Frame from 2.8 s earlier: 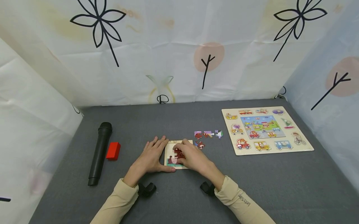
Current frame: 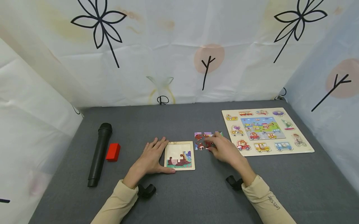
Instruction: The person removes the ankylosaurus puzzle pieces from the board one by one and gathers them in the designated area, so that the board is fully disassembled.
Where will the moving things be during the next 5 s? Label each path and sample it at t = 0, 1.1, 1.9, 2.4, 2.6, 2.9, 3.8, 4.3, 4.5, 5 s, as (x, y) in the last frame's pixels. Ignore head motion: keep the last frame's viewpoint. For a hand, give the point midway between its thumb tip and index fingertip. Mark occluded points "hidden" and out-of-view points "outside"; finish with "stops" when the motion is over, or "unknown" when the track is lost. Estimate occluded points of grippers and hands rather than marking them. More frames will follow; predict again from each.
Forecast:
blue and orange puzzle piece: (188, 156) (188, 155) (188, 155) (188, 155) (187, 155) (187, 154) (203, 148) (219, 144) stops
right hand: (206, 145) (183, 156) (183, 158) (182, 158) (183, 157) (183, 156) (198, 149) (214, 146) stops

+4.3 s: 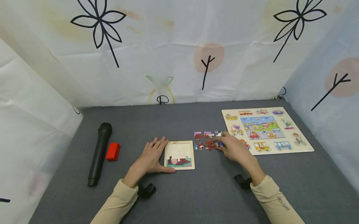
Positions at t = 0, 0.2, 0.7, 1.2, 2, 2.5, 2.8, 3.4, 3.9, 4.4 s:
right hand: (214, 146) (217, 146) (216, 145) (208, 147) (181, 157) (168, 160) (169, 163) (168, 167) stops

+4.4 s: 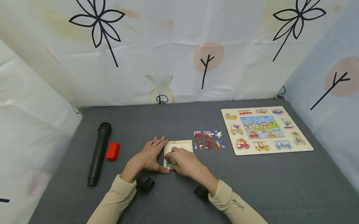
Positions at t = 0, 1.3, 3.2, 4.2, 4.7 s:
green corner puzzle piece with pink patch: (169, 161) (170, 161) (200, 156) hidden hidden
right hand: (166, 166) (167, 163) (197, 159) (180, 162) (175, 166)

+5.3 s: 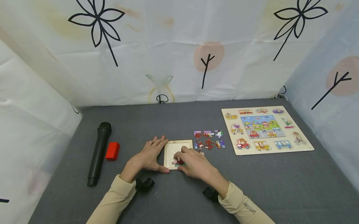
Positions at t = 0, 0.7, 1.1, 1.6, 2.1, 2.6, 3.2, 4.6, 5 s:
dark red and green edge puzzle piece: (179, 161) (178, 161) (179, 160) (196, 156) (209, 155) (211, 155) (211, 155) hidden hidden
right hand: (175, 166) (175, 165) (177, 163) (193, 159) (205, 157) (207, 157) (208, 157) (195, 158) (187, 161)

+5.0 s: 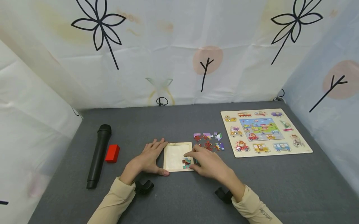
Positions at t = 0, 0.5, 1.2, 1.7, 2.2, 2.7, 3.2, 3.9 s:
teal corner puzzle piece with red patch: (186, 164) (187, 164) (186, 164) (186, 164) (186, 163) (189, 162) (207, 157) hidden
right hand: (187, 164) (183, 168) (183, 168) (184, 168) (183, 167) (186, 165) (204, 160) unknown

